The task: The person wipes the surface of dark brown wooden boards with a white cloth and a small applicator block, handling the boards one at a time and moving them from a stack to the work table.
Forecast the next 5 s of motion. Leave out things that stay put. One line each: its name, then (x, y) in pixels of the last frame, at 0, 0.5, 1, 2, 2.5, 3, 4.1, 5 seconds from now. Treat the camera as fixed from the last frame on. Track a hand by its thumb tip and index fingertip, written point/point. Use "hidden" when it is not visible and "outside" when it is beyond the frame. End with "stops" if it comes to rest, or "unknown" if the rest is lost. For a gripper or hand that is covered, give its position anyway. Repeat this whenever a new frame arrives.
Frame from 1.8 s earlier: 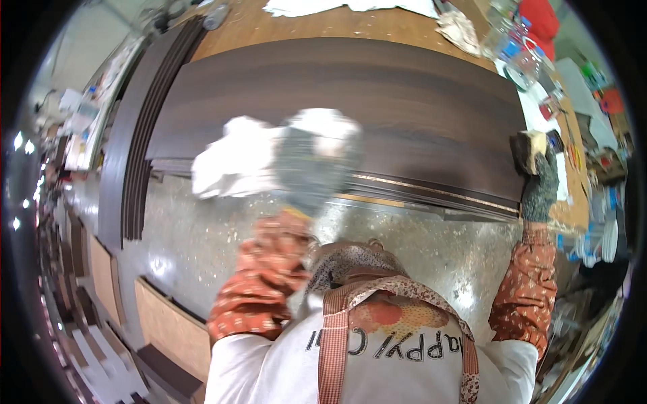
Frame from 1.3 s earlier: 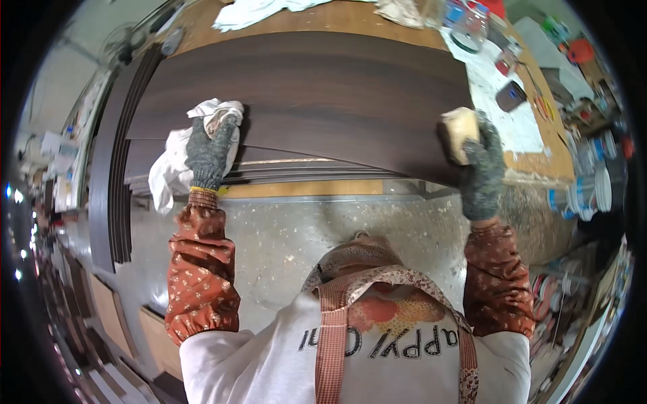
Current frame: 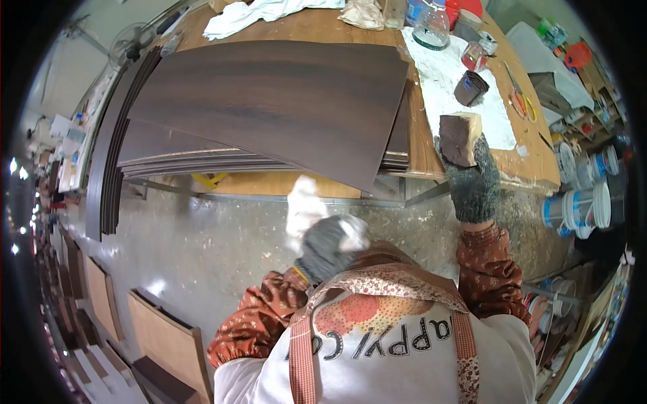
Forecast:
stained white cloth: (315, 214) (346, 215) (259, 256) (233, 225) (220, 279) (313, 190) (210, 263) (124, 261)
small yellow applicator block: (460, 139) (448, 146) (332, 95) (280, 105) (278, 109) (281, 107) (209, 267) (159, 179)
dark brown wooden board: (273, 101) (281, 100) (241, 108) (222, 110) (227, 110) (222, 101) (216, 127) (191, 123)
left hand: (356, 242)/(359, 221) (332, 169)/(338, 167) (238, 211)/(242, 213) (288, 193)/(258, 178) (198, 291)/(195, 283) (357, 190)/(339, 172) (194, 245)/(189, 230) (112, 261)/(117, 252)
right hand: (456, 147)/(464, 132) (456, 156)/(461, 122) (339, 93)/(334, 67) (282, 103)/(289, 77) (281, 108)/(289, 81) (288, 104)/(292, 80) (230, 272)/(208, 256) (171, 184)/(152, 164)

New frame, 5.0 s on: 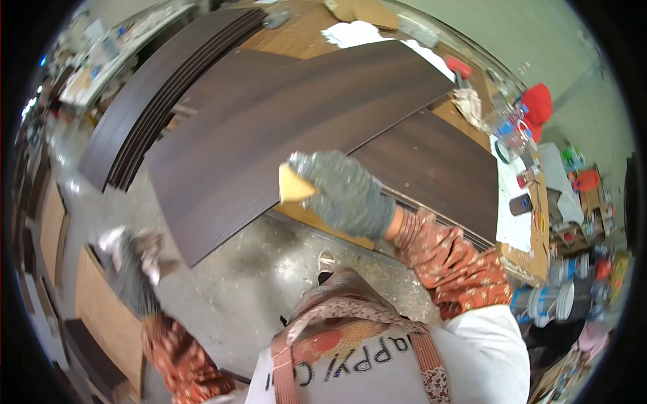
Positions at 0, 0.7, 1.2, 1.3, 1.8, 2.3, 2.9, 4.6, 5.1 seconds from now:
stained white cloth: (142, 252) (159, 185) (193, 115) (191, 117) (172, 123) (175, 125) (238, 126) (443, 195) (420, 185)
small yellow applicator block: (295, 183) (346, 105) (371, 123) (357, 124) (189, 141) (343, 158) (444, 196) (514, 248) (512, 209)
dark brown wooden board: (293, 121) (343, 124) (334, 144) (332, 142) (344, 133) (360, 142) stops
left hand: (122, 247)/(131, 235) (192, 209)/(193, 179) (208, 151)/(222, 122) (211, 149)/(223, 121) (181, 144)/(189, 120) (179, 118)/(178, 101) (253, 158)/(266, 139) (441, 219)/(468, 222) (445, 233)/(462, 219)
right hand: (309, 196)/(299, 159) (344, 115)/(356, 97) (379, 143)/(399, 125) (369, 143)/(392, 126) (200, 155)/(200, 138) (347, 187)/(363, 168) (424, 214)/(443, 202) (502, 252)/(511, 247) (485, 190)/(494, 173)

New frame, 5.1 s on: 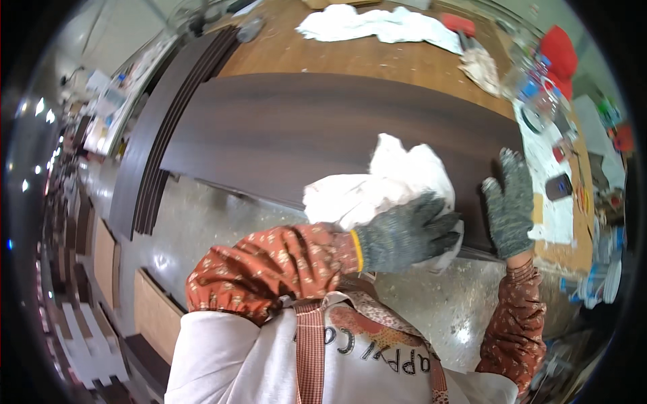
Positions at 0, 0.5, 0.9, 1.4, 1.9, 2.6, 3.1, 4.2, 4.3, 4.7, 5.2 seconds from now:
stained white cloth: (389, 190) (203, 175) (204, 107) (268, 169) (507, 246) (496, 249) (498, 239) (541, 145) (542, 127) (441, 108) (239, 79)
left hand: (428, 252)/(455, 232) (218, 185)/(216, 164) (184, 131)/(179, 109) (272, 81)/(277, 69) (285, 94)/(292, 75) (276, 99)/(283, 81) (330, 100)/(335, 78) (335, 116)/(339, 92) (261, 127)/(262, 105) (164, 171)/(151, 176) (174, 168)/(157, 168)
right hand: (492, 185)/(505, 156) (512, 192)/(517, 169) (311, 162)/(353, 116) (177, 188)/(187, 163) (471, 230)/(493, 232) (458, 248)/(482, 246) (491, 260)/(522, 241) (531, 121)/(543, 116) (533, 95)/(540, 100) (361, 92)/(361, 81) (182, 104)/(192, 97)

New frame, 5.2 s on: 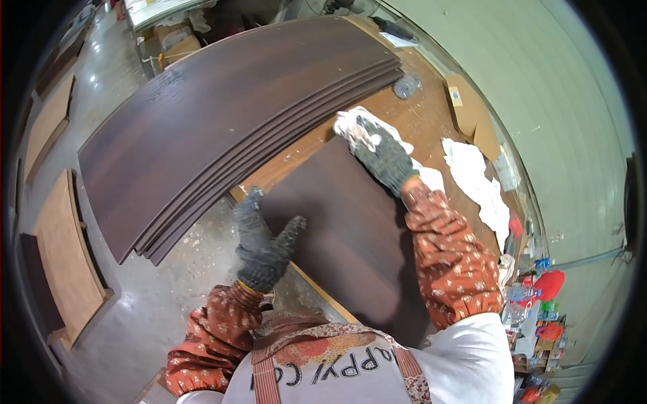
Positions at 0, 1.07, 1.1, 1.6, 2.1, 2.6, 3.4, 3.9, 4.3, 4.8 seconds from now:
stained white cloth: (374, 136) (464, 205) (465, 222) stops
dark brown wooden board: (359, 247) (359, 247) (359, 247) (384, 276) (420, 238) (367, 211) (322, 222) (327, 215) (332, 211) (349, 202)
left hand: (299, 224)/(259, 191) (267, 235)/(297, 212) (266, 230)/(296, 207) (272, 328)/(315, 304) outside (102, 271)/(84, 231) (165, 107)/(157, 117) (280, 48)/(263, 42) (283, 21)/(282, 6) (133, 119)/(133, 108)
right hand: (358, 142)/(360, 134) (472, 267)/(502, 251) (457, 280)/(489, 263) (436, 374)/(447, 363) (548, 298)/(551, 287) (526, 245)/(528, 239) (494, 303)/(482, 303) (434, 365)/(422, 360) (398, 392)/(383, 384) (360, 398)/(359, 383)

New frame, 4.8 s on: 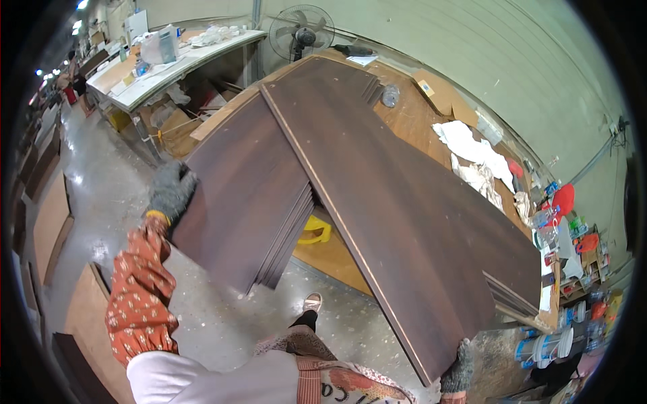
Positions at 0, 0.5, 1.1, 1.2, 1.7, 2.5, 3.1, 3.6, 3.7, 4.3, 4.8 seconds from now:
dark brown wooden board: (379, 207) (315, 203) (263, 177) (268, 171) (255, 146) (264, 155) (264, 135) (274, 139) (290, 126) (289, 116) (293, 106)
left hand: (193, 176)/(186, 168) (197, 226)/(191, 209) (176, 298)/(185, 266) (168, 278)/(176, 246) (156, 219)/(160, 198) (152, 188)/(158, 178) (136, 188)/(138, 185) (209, 134)/(203, 133) (215, 128)/(208, 129) (200, 129)/(202, 131) (200, 126)/(193, 136)
right hand: (465, 344)/(458, 335) (337, 345)/(336, 338) (335, 327)/(349, 310) (324, 338)/(339, 314) (282, 314)/(282, 288) (238, 271)/(252, 285) (288, 274)/(298, 272) (325, 163)/(343, 146) (319, 151)/(341, 136) (301, 149)/(319, 129) (298, 146)/(313, 123)

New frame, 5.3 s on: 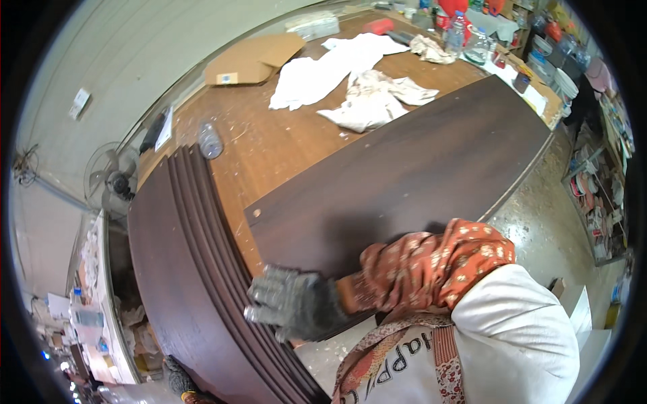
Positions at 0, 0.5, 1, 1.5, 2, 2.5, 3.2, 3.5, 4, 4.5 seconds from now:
small yellow applicator block: (536, 99) (536, 99) (543, 120) (522, 66) (340, 60) (164, 131) (156, 155) (164, 246) (155, 175) (164, 145)
left hand: (169, 356)/(167, 358) (189, 320)/(179, 322) (216, 334)/(202, 333) (234, 365)/(217, 361) (169, 349)/(167, 357) (166, 343)/(173, 357) (174, 356)/(172, 366) (164, 350)/(172, 363) stops
right hand: (279, 336)/(249, 308) (465, 137)/(466, 119) (531, 110)/(527, 103) (516, 72)/(520, 63) (356, 43)/(337, 38) (178, 107)/(178, 108) (167, 151)/(165, 136) (200, 241)/(183, 240) (176, 178)/(168, 174) (178, 144)/(170, 142)

